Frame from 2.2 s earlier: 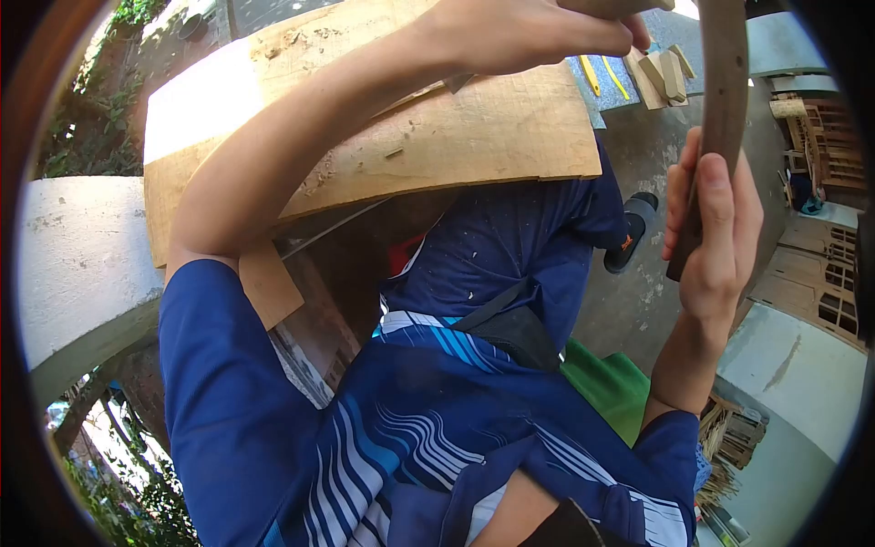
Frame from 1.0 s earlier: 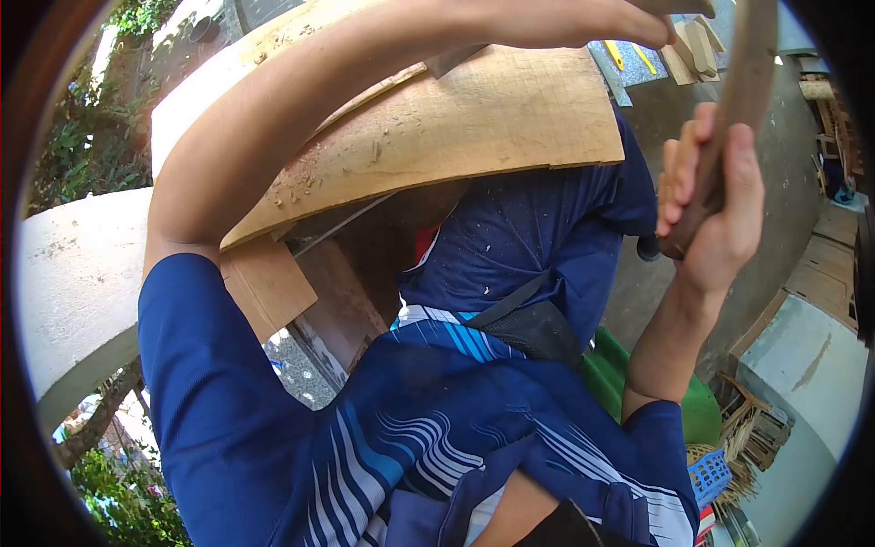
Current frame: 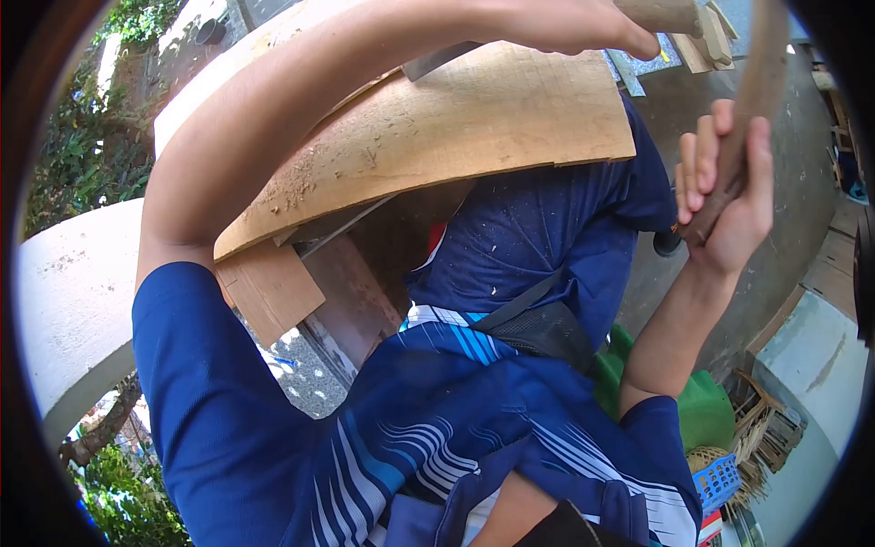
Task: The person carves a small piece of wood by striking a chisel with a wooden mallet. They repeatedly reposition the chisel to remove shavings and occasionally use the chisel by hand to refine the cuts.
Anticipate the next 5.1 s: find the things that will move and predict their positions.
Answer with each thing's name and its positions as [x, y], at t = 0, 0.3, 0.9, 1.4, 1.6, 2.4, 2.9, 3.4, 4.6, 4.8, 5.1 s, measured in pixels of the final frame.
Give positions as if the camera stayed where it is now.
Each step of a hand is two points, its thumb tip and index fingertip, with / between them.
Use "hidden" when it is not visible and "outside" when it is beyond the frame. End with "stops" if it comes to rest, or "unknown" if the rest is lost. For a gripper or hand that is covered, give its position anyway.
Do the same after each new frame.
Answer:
wood-handled chisel: [622, 11] [478, 28] [514, 19] outside [142, 106] [176, 186] [205, 106] [230, 49] [247, 39] [249, 34] [258, 27]
long wooden mallet stick: [756, 96] [763, 87] [725, 82] [697, 64] outside [392, 6] [416, 17] [434, 17] [435, 28] [440, 31] [442, 31]
small carved wood strip: [362, 93] [362, 93] [362, 93] [362, 93] [362, 93] [316, 116] [334, 114] [358, 105] [377, 104] [383, 108] [386, 108]
left hand: [648, 42]/[599, 31] [641, 23]/[596, 20] [628, 33]/[583, 19] unknown
right hand: [764, 124]/[712, 120] [759, 126]/[708, 125] [737, 119]/[693, 134] [655, 103]/[658, 120] [501, 29]/[518, 8] [394, 84]/[405, 60] [405, 74]/[404, 64] [404, 60]/[414, 55] [419, 64]/[416, 67] [430, 64]/[425, 69] [428, 66]/[425, 69]

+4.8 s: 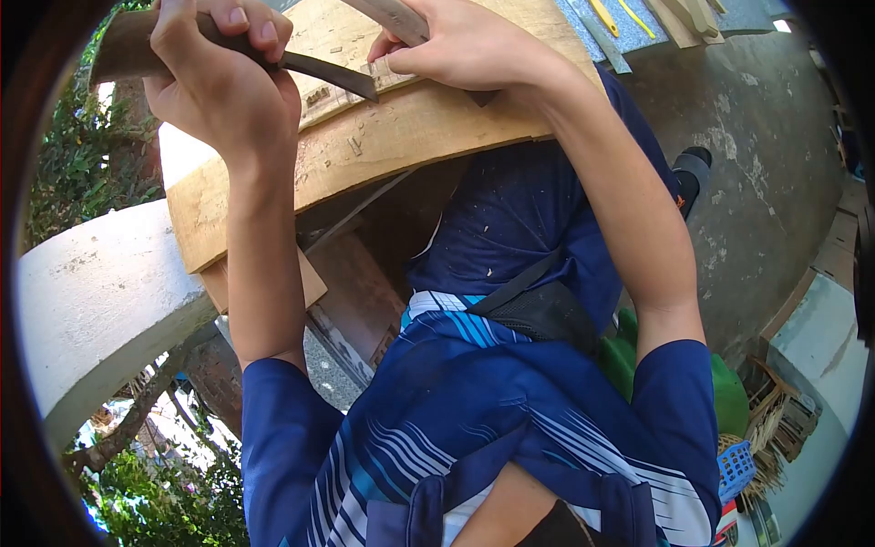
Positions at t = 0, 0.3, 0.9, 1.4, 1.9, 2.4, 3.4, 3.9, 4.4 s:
wood-handled chisel: [232, 42] [239, 35] [218, 48] [238, 52] [236, 104] [222, 131] [235, 94] [237, 70] [256, 61]
long wooden mallet stick: [403, 22] [404, 22] outside [599, 8] [529, 34] [421, 7] [442, 14] [444, 16] [433, 15]
small carved wood strip: [349, 92] [351, 91] [318, 102] [318, 102] [318, 102] [345, 83] [352, 78] [368, 75] [381, 71]
left hand: outside outside outside outside [180, 85]/[181, 73] [158, 107]/[164, 113] [179, 63]/[189, 80] [205, 18]/[191, 21] outside

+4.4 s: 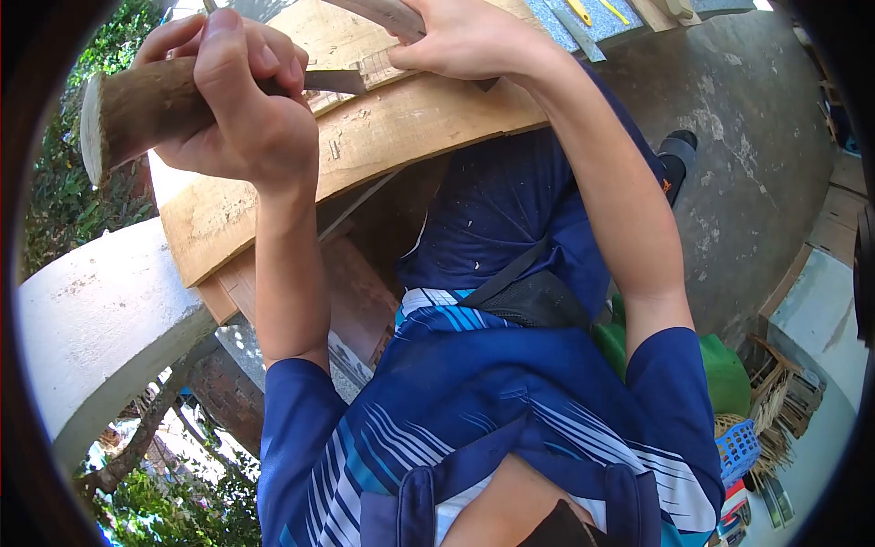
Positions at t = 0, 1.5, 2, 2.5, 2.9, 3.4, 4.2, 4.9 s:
wood-handled chisel: [232, 88] [223, 45] [241, 55] [241, 209] outside outside [317, 78] [336, 75]
long wooden mallet stick: [403, 21] [443, 6] [445, 7] [459, 22] stops
small carved wood strip: [355, 79] [363, 74] [366, 72] [350, 84] [350, 84] [332, 93] [332, 90] [338, 86]
left hand: [216, 19]/[199, 29] [177, 13]/outside [258, 3]/outside [240, 190]/outside outside [342, 92]/[330, 60] [346, 88]/[329, 56] [349, 91]/[336, 66]
right hand: [403, 49]/[396, 33] [414, 58]/[459, 43] [468, 56]/[496, 39] [411, 200]/[387, 123] outside outside [217, 64]/[240, 56] [268, 18]/[301, 30]

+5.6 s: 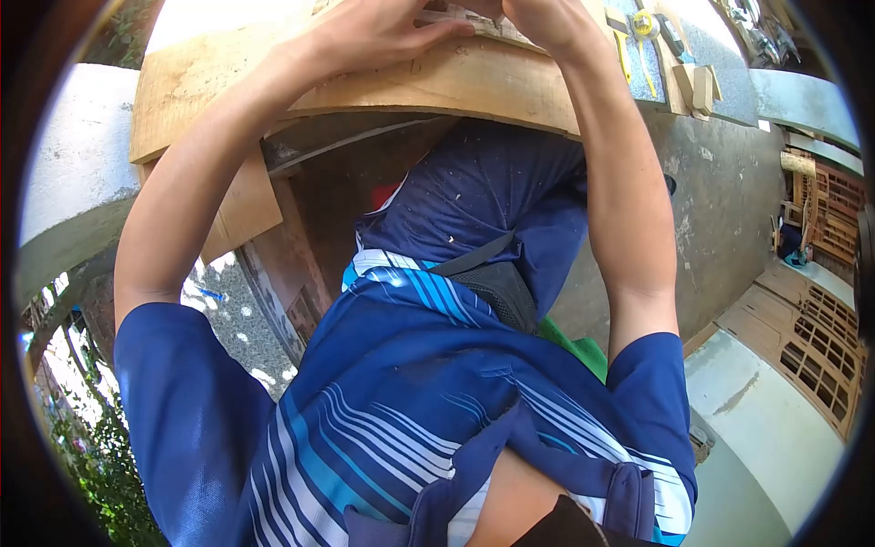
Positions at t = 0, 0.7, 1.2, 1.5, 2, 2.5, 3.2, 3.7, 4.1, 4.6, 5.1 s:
wood-handled chisel: [520, 10] [516, 10] outside [543, 1] [704, 70] [556, 23] [633, 30] [628, 24] [633, 28] [634, 22] [417, 6]
small carved wood strip: [444, 22] [453, 16] [457, 18] [459, 20] [462, 15] [456, 23] [452, 48] [455, 46] [450, 45] [447, 44] [517, 42]
left hand: [476, 23]/outside [467, 23]/[448, 0] [412, 35]/outside [469, 28]/[506, 12] [476, 28]/[497, 17] [480, 33]/outside [487, 51]/[478, 22] [484, 50]/[475, 23] [482, 53]/[470, 28] [482, 50]/[472, 24] [453, 64]/[459, 24]
right hand: outside outside [428, 33]/[412, 35] outside [686, 19]/[667, 51] outside outside/[627, 18] [649, 0]/[618, 31] [660, 5]/[631, 23] outside/[615, 19] [388, 17]/outside

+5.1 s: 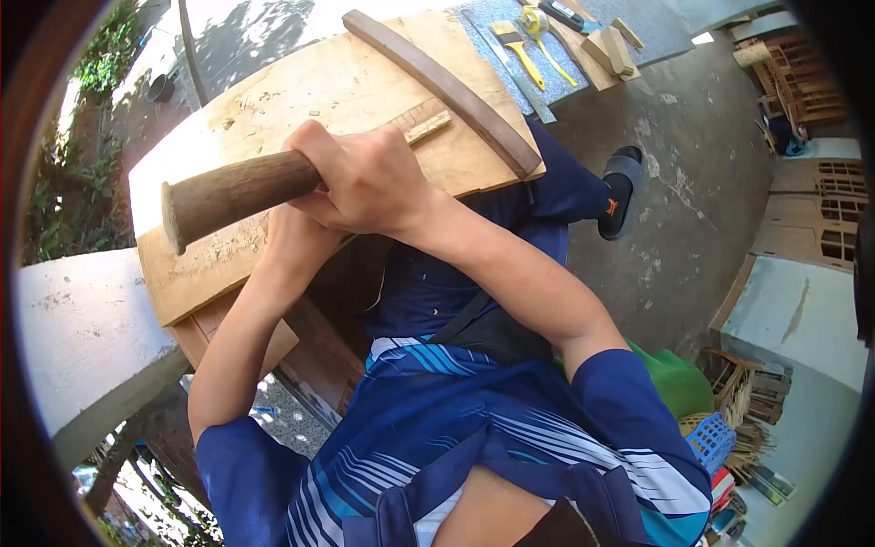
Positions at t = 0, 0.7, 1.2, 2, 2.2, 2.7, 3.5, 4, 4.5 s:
wood-handled chisel: [294, 175] [440, 76] [425, 61] [617, 122] [657, 159] [666, 206] [467, 84] [408, 173] [425, 123]
small carved wood strip: [403, 130] [351, 161] [352, 160] [380, 146] [387, 153] [377, 157] [360, 159] [348, 165] [362, 159]
left hand: [357, 185]/[343, 151] [371, 167]/[351, 155] [373, 165]/[351, 153] [384, 170]/[388, 156] [392, 173]/[396, 164] [378, 177]/[390, 160] [375, 169]/[366, 122] [371, 167]/[359, 137] [375, 160]/[356, 134]
right hand: [281, 193]/[295, 148] [433, 28]/[428, 80] [423, 11]/[416, 47] [608, 106]/[593, 132] [653, 149]/[634, 170] [669, 198]/[637, 213] [409, 46]/[435, 60] [335, 156]/[362, 142] [389, 78]/[410, 106]

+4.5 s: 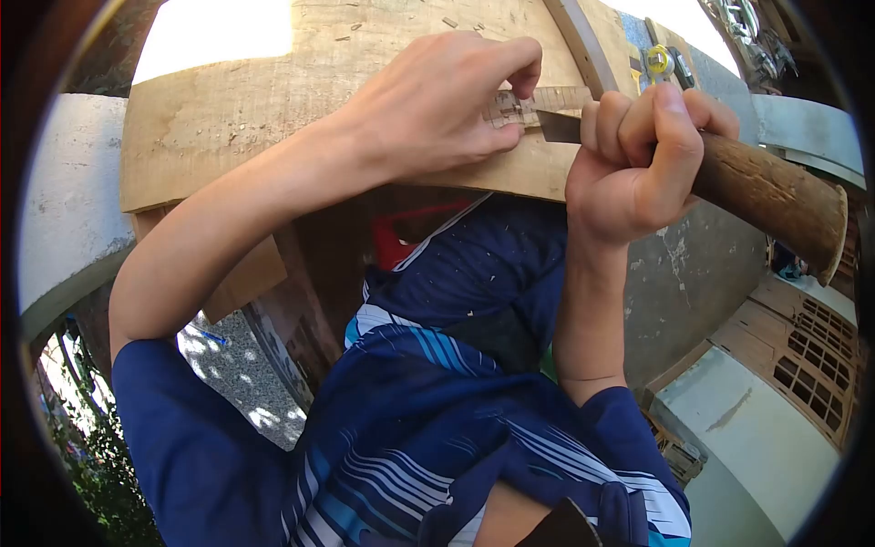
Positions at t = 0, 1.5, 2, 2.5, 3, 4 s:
wood-handled chisel: [677, 157] [662, 103] [593, 117] outside [708, 151] [694, 125]
left hand: [516, 120]/[516, 79] [518, 125]/[540, 71] [514, 122]/[508, 76] [521, 131]/[500, 73] [525, 119]/[498, 88] [518, 112]/[501, 74]
right hand: [671, 82]/[671, 126] [677, 38]/[677, 57] [530, 19]/[546, 29] [521, 59]/[536, 48] [673, 86]/[678, 104] [673, 70]/[683, 96]

